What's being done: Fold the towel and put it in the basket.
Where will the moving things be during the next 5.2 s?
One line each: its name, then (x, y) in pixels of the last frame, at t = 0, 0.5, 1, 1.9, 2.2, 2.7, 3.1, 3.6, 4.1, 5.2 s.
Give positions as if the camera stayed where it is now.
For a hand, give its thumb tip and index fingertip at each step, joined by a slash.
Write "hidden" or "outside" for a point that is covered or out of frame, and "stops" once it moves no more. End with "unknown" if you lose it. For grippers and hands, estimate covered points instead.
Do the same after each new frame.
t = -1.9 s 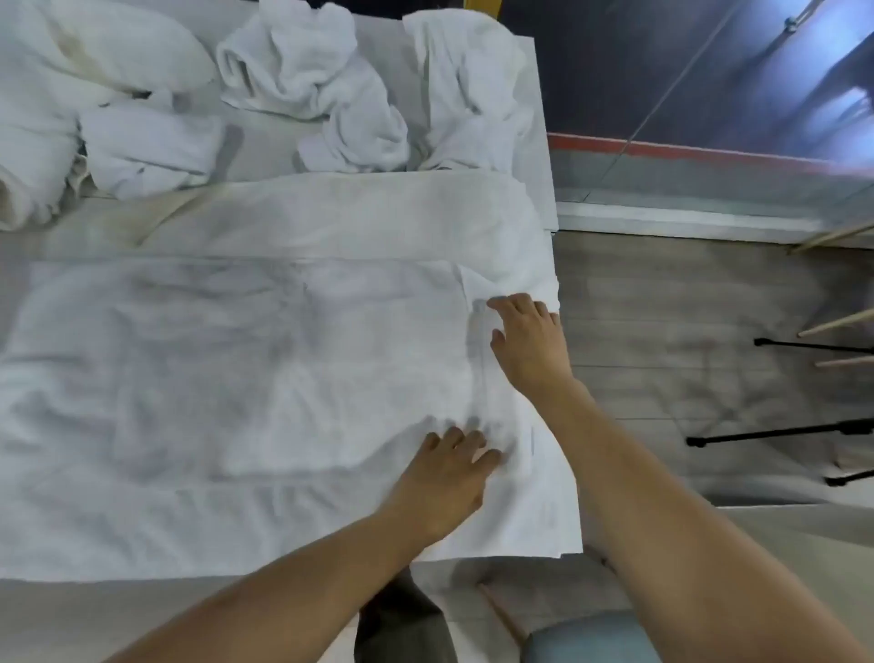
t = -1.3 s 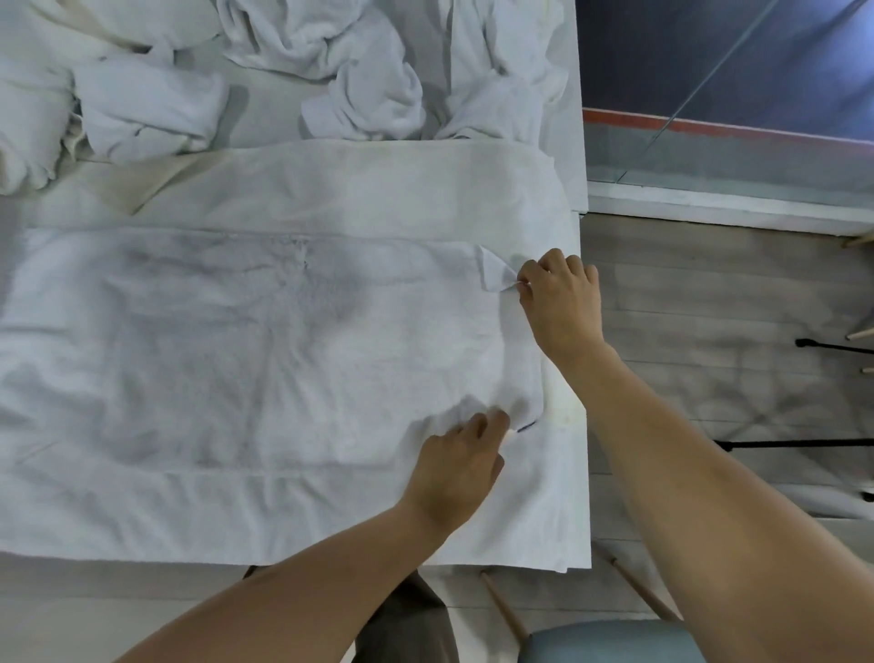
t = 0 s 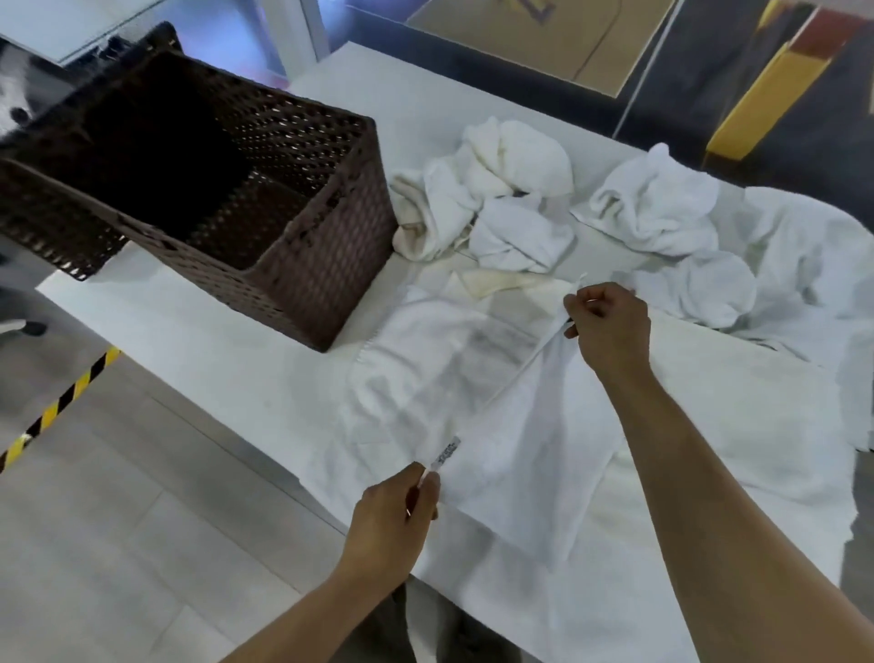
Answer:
white towel: (492, 417) (445, 385) (440, 421) (449, 401) (444, 415) (438, 433) (434, 424) (431, 422) (399, 402) (384, 407)
left hand: (427, 469)/(425, 503) (338, 416)/(342, 442) (338, 431)/(336, 442) (341, 431)/(341, 431) (326, 451)/(318, 454) (334, 468)/(324, 437) (502, 538)/(494, 511) (458, 515)/(452, 510) (349, 470)/(339, 476) (294, 484)/(326, 441)
right hand: (565, 298)/(571, 304) (435, 263)/(439, 266) (393, 289)/(388, 287) (543, 515)/(529, 529) (542, 538)/(525, 551) (511, 533)/(513, 537) (504, 498)/(500, 523) (558, 389)/(561, 397) (448, 305)/(453, 308) (396, 487)/(399, 497)

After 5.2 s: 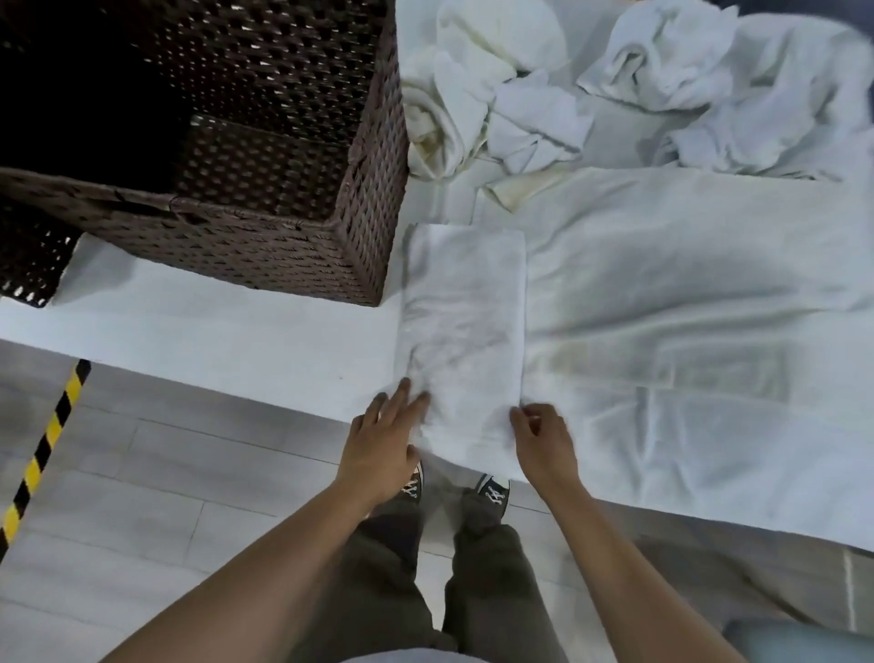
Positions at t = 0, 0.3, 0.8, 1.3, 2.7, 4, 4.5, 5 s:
white towel: (464, 342) (461, 337) (465, 329) (460, 311) (469, 307) (330, 152) (279, 200) (271, 200)
left hand: (411, 443)/(426, 391) (427, 442)/(430, 379) (415, 419)/(430, 383) (429, 330)/(422, 330) (443, 276)/(431, 287) (143, 65)/(128, 41) (167, 140)/(159, 136) (172, 144)/(169, 112)
right hand: (516, 411)/(519, 419) (500, 408)/(517, 395) (523, 391)/(510, 378) (517, 342)/(524, 341) (518, 267)/(518, 281) (311, 38)/(293, 37) (252, 131)/(266, 152) (263, 161)/(281, 163)

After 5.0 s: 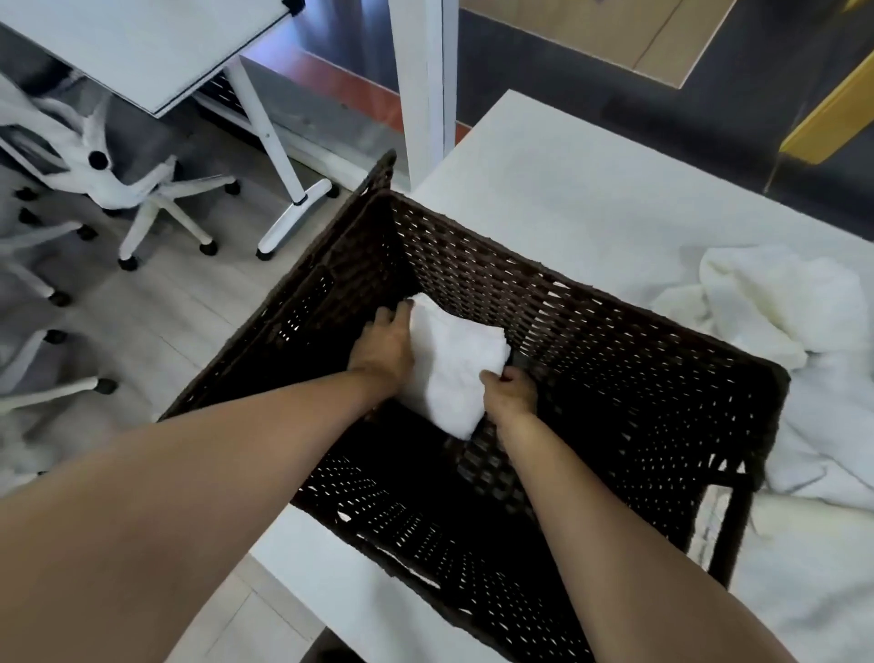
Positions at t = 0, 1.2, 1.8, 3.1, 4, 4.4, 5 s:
white towel: (451, 365) (444, 354) (431, 359) stops
cream stained towel: (813, 574) (813, 574) (813, 574) (813, 574) (813, 574) (841, 655) outside
left hand: (405, 347)/(411, 308) (459, 404)/(467, 369) outside/(595, 608) outside outside outside outside
right hand: (482, 377)/(495, 376) (500, 409)/(507, 371) outside/(751, 630) outside outside outside outside

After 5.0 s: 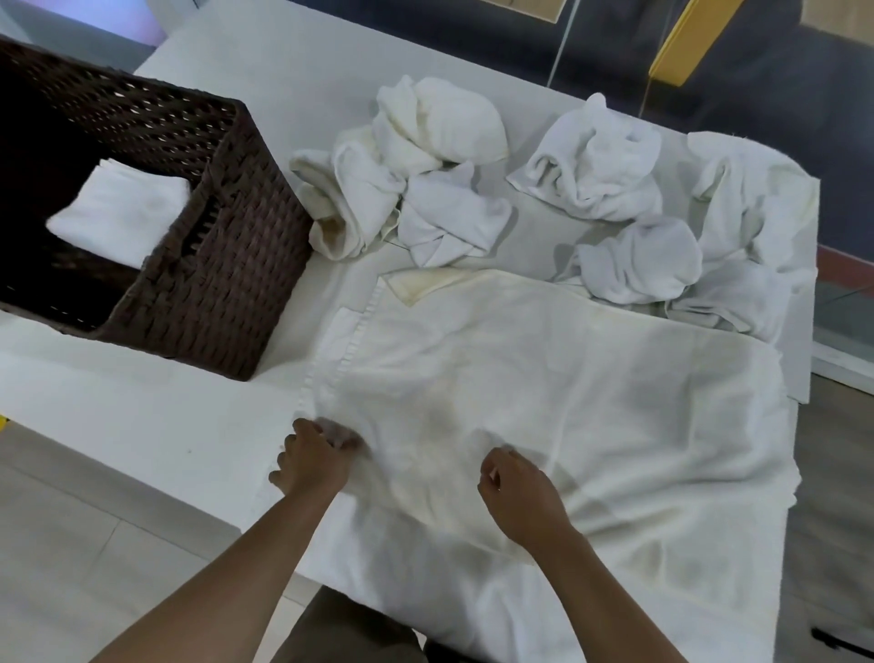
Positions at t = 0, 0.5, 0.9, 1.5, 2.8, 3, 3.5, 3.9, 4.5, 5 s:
cream stained towel: (553, 417) (596, 429) (590, 432) (588, 428) (615, 431) (621, 433) (643, 435) (618, 433) (576, 505) (573, 516)
left hand: (354, 442)/(321, 438) (441, 406)/(430, 426) (433, 339)/(399, 306) (550, 238)/(524, 243) (626, 455)/(619, 438) (554, 501)/(534, 484) (579, 507)/(567, 502) (552, 495)/(537, 486) (463, 559)/(447, 549) (472, 534)/(487, 530)
right hand: (485, 473)/(482, 472) (422, 449)/(432, 435) (494, 499)/(480, 478) (648, 558)/(630, 545) (770, 619)/(785, 614) (771, 609)/(790, 608) (733, 609)/(707, 630) (744, 606)/(718, 601) outside outside

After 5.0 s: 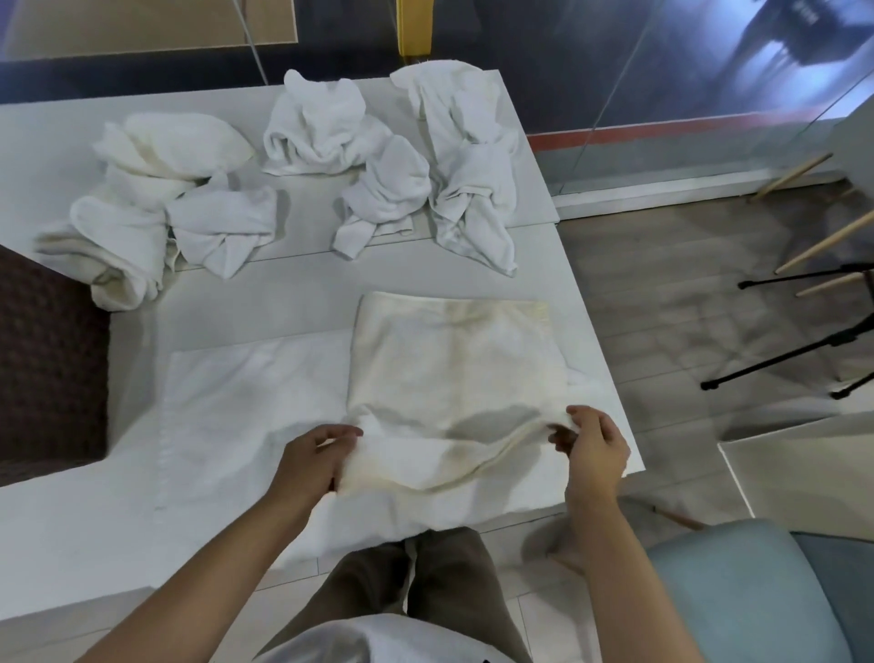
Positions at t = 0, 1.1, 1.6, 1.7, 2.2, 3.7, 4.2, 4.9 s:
cream stained towel: (457, 394) (467, 341) (465, 336) (466, 333) (414, 318) (406, 310) (407, 325) (377, 311)
left hand: (346, 433)/(358, 424) (393, 404)/(382, 359) (393, 395)/(393, 355) (401, 399)/(404, 362) (356, 378)/(368, 368) (380, 288)/(391, 311) (379, 343)/(349, 356) (352, 340)/(339, 357)
right hand: (581, 415)/(566, 408) (557, 384)/(574, 390) (544, 360)/(552, 366) (539, 352)/(551, 351) (397, 361)/(388, 347) (381, 349)/(382, 351) (460, 341)/(463, 349) (414, 313)/(417, 316)

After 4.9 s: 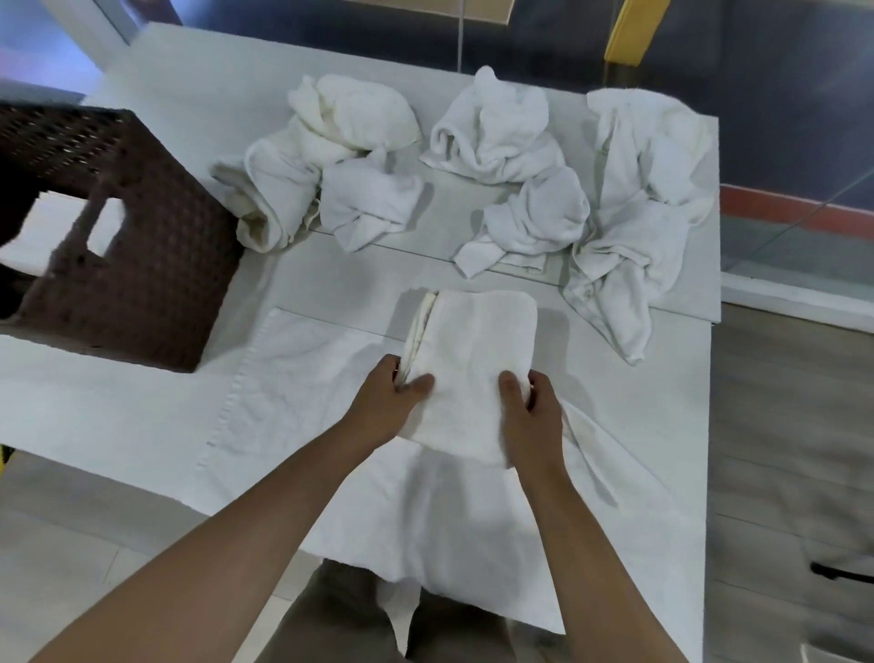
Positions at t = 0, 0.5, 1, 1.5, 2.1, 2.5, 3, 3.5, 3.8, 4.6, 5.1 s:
cream stained towel: (468, 373) (301, 370) (17, 322) outside (105, 264) (140, 253) (122, 243) stops
left hand: (433, 374)/(414, 383) (228, 378)/(221, 375) outside outside (53, 253)/(64, 248) (96, 262)/(113, 226) (85, 258)/(119, 226) outside outside (209, 516)/(242, 477) (347, 468)/(359, 422)
right hand: (507, 374)/(509, 377) (339, 368)/(353, 364) (53, 312)/(80, 308) outside (111, 261)/(168, 250) (142, 259)/(180, 224) (110, 251)/(136, 213) outside/(6, 160) (5, 258)/(10, 203) (303, 560)/(336, 512) (447, 510)/(477, 468)

